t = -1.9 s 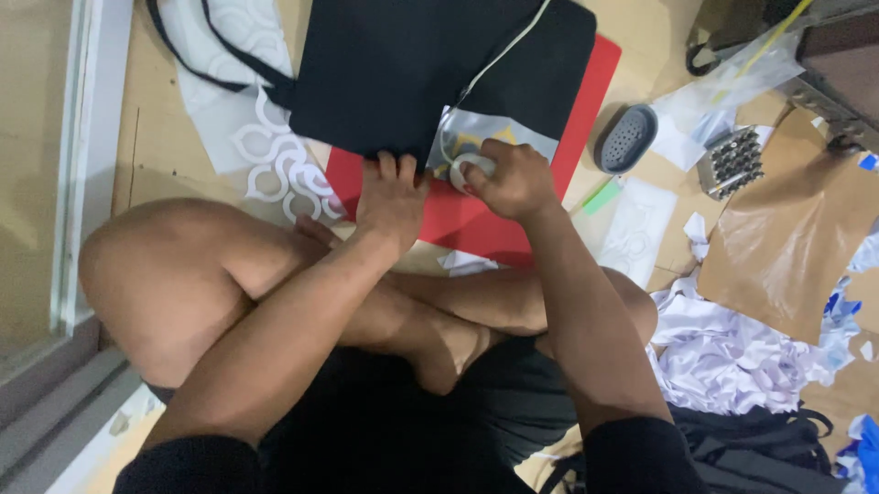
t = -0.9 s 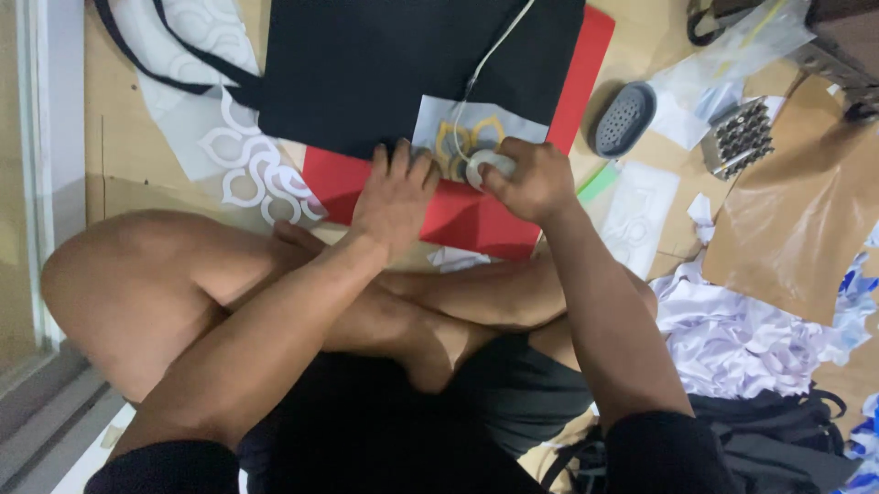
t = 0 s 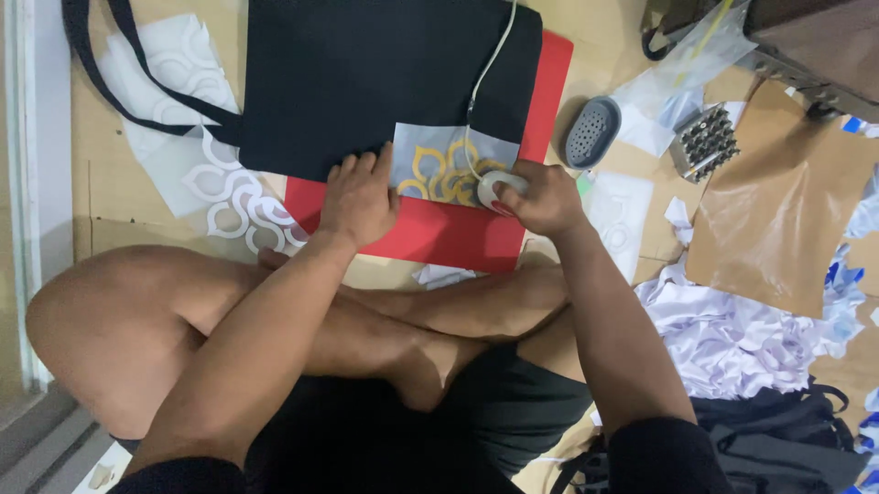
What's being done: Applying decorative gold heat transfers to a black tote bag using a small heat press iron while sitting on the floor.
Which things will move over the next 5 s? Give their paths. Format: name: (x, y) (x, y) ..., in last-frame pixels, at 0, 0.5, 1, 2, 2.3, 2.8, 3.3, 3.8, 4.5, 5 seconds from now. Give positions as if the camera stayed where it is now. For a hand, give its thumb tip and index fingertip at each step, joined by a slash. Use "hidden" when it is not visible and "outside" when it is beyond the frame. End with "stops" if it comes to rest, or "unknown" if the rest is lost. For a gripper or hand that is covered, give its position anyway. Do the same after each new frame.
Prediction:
small white and red heat press iron: (503, 192) (447, 158) (436, 149) (433, 145) (458, 146) (465, 150) (496, 169) (496, 205) (454, 176) (459, 181)
right hand: (499, 185)/(511, 176) (441, 157)/(459, 152) (433, 144)/(450, 147) (429, 128)/(445, 135) (454, 129)/(470, 136) (465, 125)/(482, 136) (498, 143)/(512, 158) (492, 194)/(508, 197) (450, 167)/(471, 174) (457, 169)/(477, 177)

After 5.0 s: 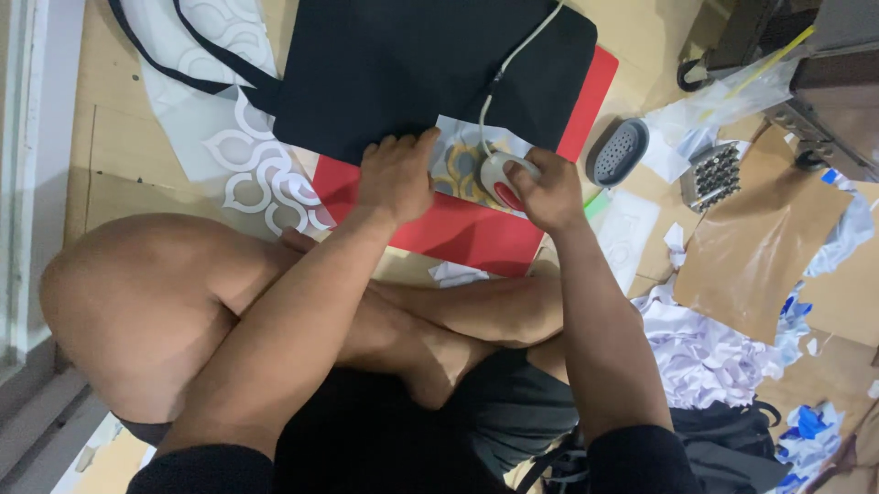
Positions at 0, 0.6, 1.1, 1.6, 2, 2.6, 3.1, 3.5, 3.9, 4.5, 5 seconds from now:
small white and red heat press iron: (507, 181) (507, 200) (478, 173) (468, 135) (469, 143) (467, 153) (426, 171) (457, 139) (481, 136) (517, 146) (542, 195)
left hand: (426, 178)/(432, 132) (424, 178)/(430, 131) (419, 181)/(428, 135) (422, 172)/(425, 129) (404, 172)/(403, 157) (377, 158)/(378, 150) (392, 178)/(381, 172) (416, 166)/(421, 149) (416, 171)/(432, 139) (425, 174)/(431, 130) (423, 165)/(428, 125)
right hand: (509, 169)/(523, 178) (506, 195)/(521, 196) (477, 159)/(493, 164) (468, 126)/(484, 133) (471, 126)/(485, 141) (465, 134)/(476, 146) (416, 170)/(434, 171) (458, 108)/(466, 122) (491, 108)/(495, 119) (529, 123)/(533, 140) (559, 167)/(559, 186)

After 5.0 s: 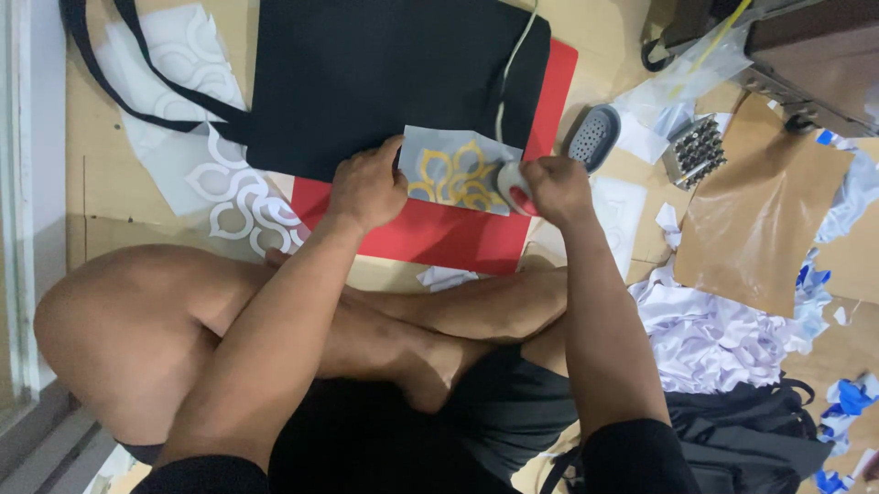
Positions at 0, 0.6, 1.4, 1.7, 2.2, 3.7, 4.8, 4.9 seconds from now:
small white and red heat press iron: (521, 188) (463, 184) (476, 145) (470, 142) (427, 136) (486, 143) (494, 143) (534, 128)
left hand: (398, 172)/(399, 134) (397, 178)/(398, 133) (393, 185)/(397, 134) (394, 178)/(397, 135) (394, 174)/(387, 130) (414, 190)/(422, 157) (453, 167)/(443, 116) (469, 177)/(464, 127)
right hand: (532, 159)/(538, 178) (458, 182)/(470, 174) (476, 125)/(491, 140) (467, 134)/(484, 142) (418, 128)/(441, 137) (488, 126)/(495, 134) (500, 116)/(506, 132) (545, 109)/(544, 123)

